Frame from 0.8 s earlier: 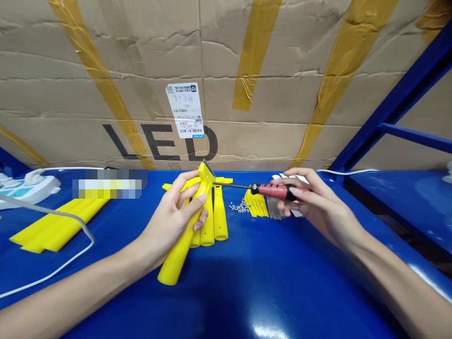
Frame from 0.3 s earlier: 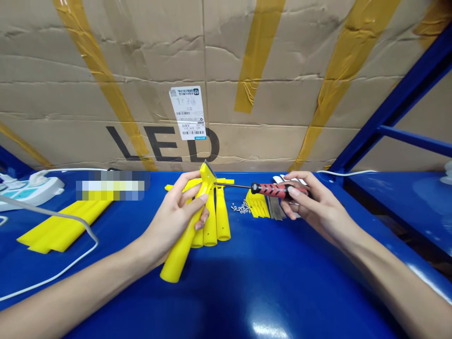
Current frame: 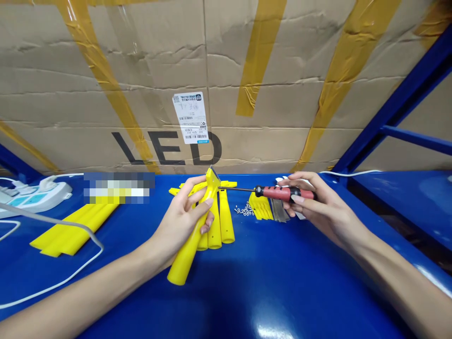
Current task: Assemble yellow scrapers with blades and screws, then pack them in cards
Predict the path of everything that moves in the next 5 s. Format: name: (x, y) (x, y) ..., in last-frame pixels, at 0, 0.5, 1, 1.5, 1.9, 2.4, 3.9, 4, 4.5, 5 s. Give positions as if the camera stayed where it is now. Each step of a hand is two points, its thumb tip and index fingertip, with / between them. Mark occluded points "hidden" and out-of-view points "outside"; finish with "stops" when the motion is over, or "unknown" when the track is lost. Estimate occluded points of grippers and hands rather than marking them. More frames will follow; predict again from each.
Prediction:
yellow scraper with blade: (197, 227) (197, 230) (197, 229) (193, 227) (194, 229) (192, 231) (197, 229) (198, 229) (200, 232) (211, 227)
red and black screwdriver: (275, 193) (275, 193) (273, 195) (273, 191) (277, 195) (277, 198) (281, 249) (282, 249) (281, 246) (281, 246)
left hand: (221, 197)/(215, 182) (222, 199)/(214, 183) (220, 199)/(214, 184) (218, 197)/(212, 181) (219, 199)/(212, 185) (220, 199)/(214, 188) (223, 198)/(214, 178) (225, 200)/(217, 179) (228, 203)/(217, 182) (248, 199)/(238, 181)
right hand: (293, 190)/(290, 181) (293, 185)/(290, 186) (292, 188)/(286, 189) (289, 192)/(285, 185) (283, 202)/(285, 190) (280, 194)/(281, 192) (265, 229)/(262, 224) (266, 229)/(263, 225) (258, 224)/(260, 223) (309, 179)/(309, 190)

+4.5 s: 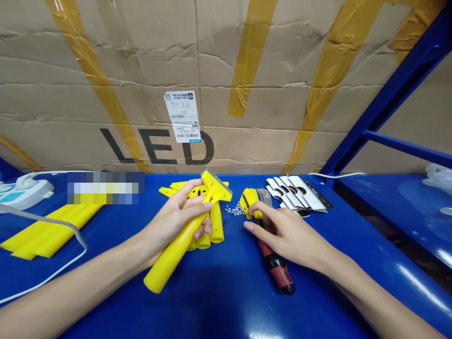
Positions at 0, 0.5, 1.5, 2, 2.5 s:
yellow scraper with blade: (186, 232) (198, 225) (228, 211) (215, 172) (223, 175)
black and white packaging card: hidden (295, 186) (300, 172) (268, 199) (275, 197)
left hand: (216, 202)/(207, 182) (235, 197)/(227, 181) (249, 182)/(247, 178) (219, 165)/(210, 145) (229, 168)/(216, 141)
right hand: (246, 223)/(249, 222) (296, 179)/(295, 189) (305, 177)/(311, 189) (269, 192)/(272, 206) (269, 192)/(259, 178)

